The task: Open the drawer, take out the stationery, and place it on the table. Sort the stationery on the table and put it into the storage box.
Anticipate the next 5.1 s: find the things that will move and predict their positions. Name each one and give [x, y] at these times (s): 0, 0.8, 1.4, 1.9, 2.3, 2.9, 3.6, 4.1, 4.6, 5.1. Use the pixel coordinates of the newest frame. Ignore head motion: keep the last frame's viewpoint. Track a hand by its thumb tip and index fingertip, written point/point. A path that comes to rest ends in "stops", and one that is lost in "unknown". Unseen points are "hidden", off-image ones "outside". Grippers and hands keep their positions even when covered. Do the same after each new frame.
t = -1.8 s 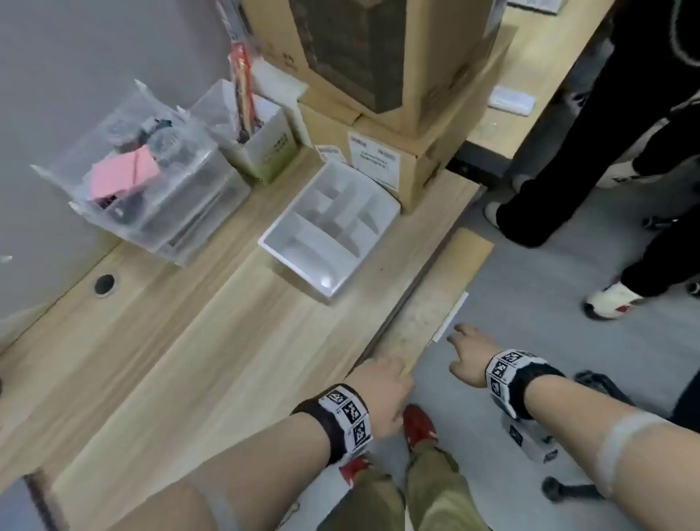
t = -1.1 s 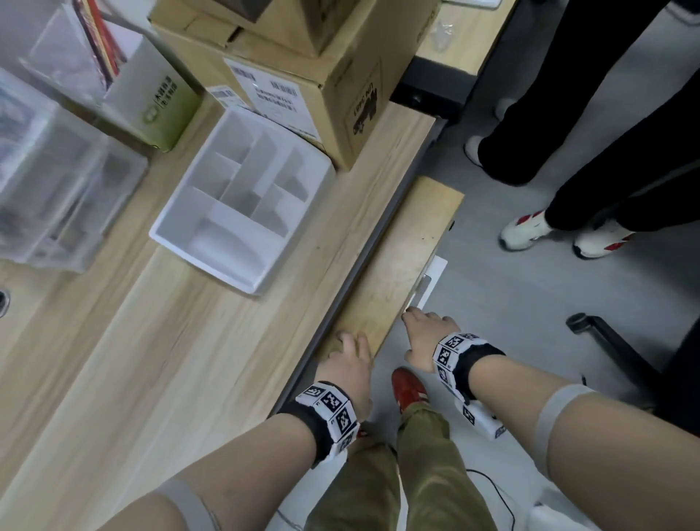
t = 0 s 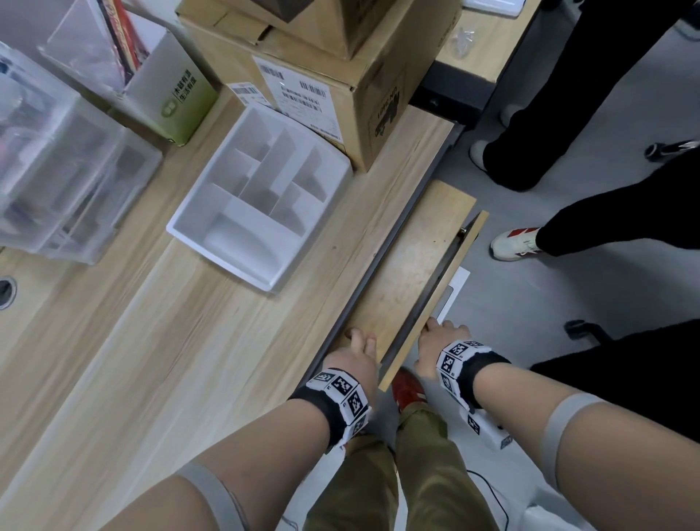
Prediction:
wooden drawer with grey interior: [434, 298] [454, 305] [477, 326] [498, 320] stops
white marker with red cap: hidden hidden [440, 282] [440, 282] [483, 317] [484, 320] [498, 307] [483, 316] [463, 328] [435, 346]
black marker: hidden [433, 324] [433, 324] [433, 324] [504, 346] [482, 349] [501, 346] [389, 280] [201, 323] [224, 314]
white pen: hidden hidden [436, 296] [436, 296] [484, 325] [487, 336] [508, 328] [385, 250] [152, 351] [146, 339]
large teal binder clip: hidden hidden [459, 349] [459, 349] [482, 356] [481, 364] [498, 366] [358, 361] [206, 357] [220, 338]
large blue binder clip: hidden [488, 349] [488, 349] [488, 349] [504, 344] hidden hidden hidden hidden [208, 361]
large yellow binder clip: hidden hidden [413, 335] [413, 335] hidden hidden hidden hidden [194, 379] hidden
left hand: [362, 395]/[371, 328] [365, 389]/[369, 329] [392, 372]/[381, 350] [447, 372]/[444, 335] [457, 364]/[457, 329] [458, 360]/[458, 353] [487, 353]/[488, 344] [377, 291]/[379, 273] [162, 374]/[170, 369] [186, 387]/[169, 380]
right hand: [422, 363]/[428, 344] [416, 382]/[426, 386] [472, 393]/[482, 401] [456, 370]/[489, 374] [447, 372]/[493, 370] [447, 376]/[466, 362] [464, 377]/[483, 352] [364, 358]/[365, 308] [201, 380]/[200, 349] [236, 356]/[222, 324]

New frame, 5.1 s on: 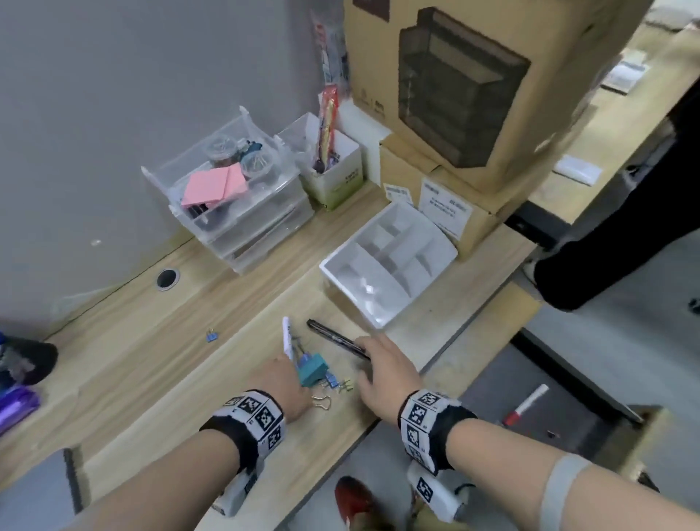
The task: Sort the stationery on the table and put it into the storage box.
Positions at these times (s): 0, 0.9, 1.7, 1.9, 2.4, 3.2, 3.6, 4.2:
wooden drawer with grey interior: [552, 422] [552, 422] [552, 422] [552, 422] [552, 422] [567, 438] [532, 403] [503, 371]
white marker with red cap: [526, 404] [548, 403] [548, 421] [556, 427] [585, 434] [654, 503] [569, 431] [517, 376]
white pen: [288, 339] hidden hidden hidden [289, 354] stops
left hand: [307, 385]/[290, 377] [509, 438]/[518, 426] [497, 466]/[491, 445] [493, 458]/[494, 461] [490, 455]/[485, 452] [488, 428]/[476, 434] [461, 405]/[446, 408] [441, 407]/[432, 412]
right hand: [360, 371]/[352, 343] [551, 440]/[555, 438] [540, 422]/[548, 433] [550, 424]/[551, 434] [571, 427]/[571, 437] [643, 502]/[632, 513] [556, 429]/[556, 436] [506, 370]/[507, 385]

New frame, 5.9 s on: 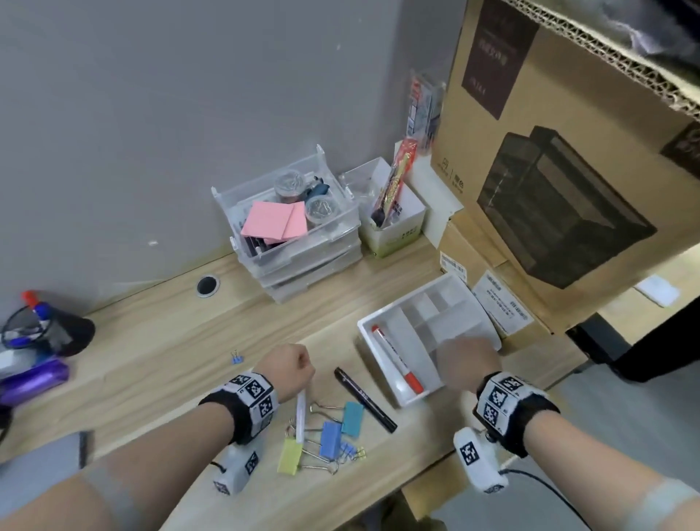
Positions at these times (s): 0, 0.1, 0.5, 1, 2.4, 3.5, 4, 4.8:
black marker: [365, 400] [365, 400] [348, 383] [327, 344] [407, 359] stops
white pen: [301, 414] [301, 414] [302, 398] [311, 383] [382, 367] stops
large teal binder clip: [352, 418] [352, 418] [352, 418] [352, 418] [354, 413] [346, 405] [459, 348] [462, 334]
large blue binder clip: [330, 439] [330, 439] [330, 439] [330, 439] [330, 439] [331, 414] [444, 338] [455, 321]
large yellow binder clip: [290, 457] [290, 457] [290, 457] [290, 457] [290, 457] [301, 460] [371, 367] [433, 327]
left hand: [308, 367]/[307, 372] [288, 378]/[284, 384] [313, 400]/[292, 404] [312, 386]/[306, 394] [286, 415]/[286, 416] [298, 473]/[304, 442] [373, 380]/[378, 367] [432, 325]/[421, 332]

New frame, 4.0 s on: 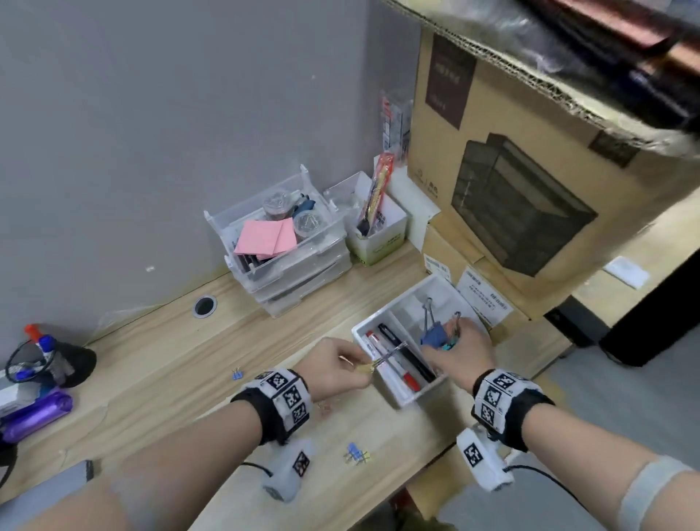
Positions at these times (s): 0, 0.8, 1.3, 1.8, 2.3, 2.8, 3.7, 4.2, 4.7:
large teal binder clip: [450, 343] [453, 331] [436, 329] [432, 328] [427, 327] [429, 335] stops
large blue binder clip: [434, 334] [444, 319] hidden hidden hidden [449, 321] stops
large yellow binder clip: [366, 367] [424, 326] hidden hidden hidden [415, 336] stops
bunch of small blue and yellow clips: [357, 453] [357, 453] [357, 453] [357, 453] [357, 453] [352, 440] [318, 401] [389, 375] [433, 356]
small pink binder clip: [326, 409] [326, 409] [326, 409] [326, 409] [326, 409] [326, 409] [310, 398] [381, 370] hidden
left hand: [369, 378]/[373, 366] [422, 323]/[412, 331] [421, 328]/[408, 326] [401, 326]/[400, 327] [313, 340]/[313, 344] [250, 388]/[251, 364] [277, 411]/[286, 398] [281, 403]/[292, 402] [364, 341]/[347, 329]
right hand: [425, 351]/[444, 343] [436, 328]/[448, 327] [435, 307]/[445, 318] [410, 329]/[421, 329] [403, 328]/[422, 314] [350, 447]/[334, 437] [309, 413]/[306, 398] [378, 386]/[372, 368] [467, 372]/[469, 357]

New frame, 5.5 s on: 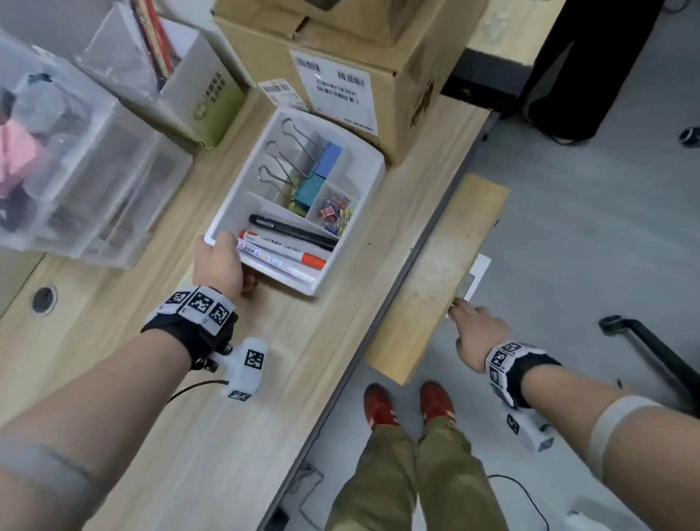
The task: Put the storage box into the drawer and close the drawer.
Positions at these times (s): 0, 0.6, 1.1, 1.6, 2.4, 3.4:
wooden drawer with grey interior: [472, 280] [514, 330] [687, 380] [687, 380] [637, 364] [490, 299]
white compartment storage box: [297, 199] [328, 227] [485, 294] [564, 339] [546, 361] hidden
left hand: [230, 241]/[233, 249] [265, 284]/[267, 286] [392, 331]/[395, 330] [477, 361]/[468, 356] [469, 394]/[458, 390] [399, 431]/[393, 438]
right hand: [467, 341]/[450, 308] [604, 428]/[581, 401] [528, 327]/[512, 341] [613, 364]/[619, 393] [643, 394]/[630, 392] [476, 276]/[448, 297]

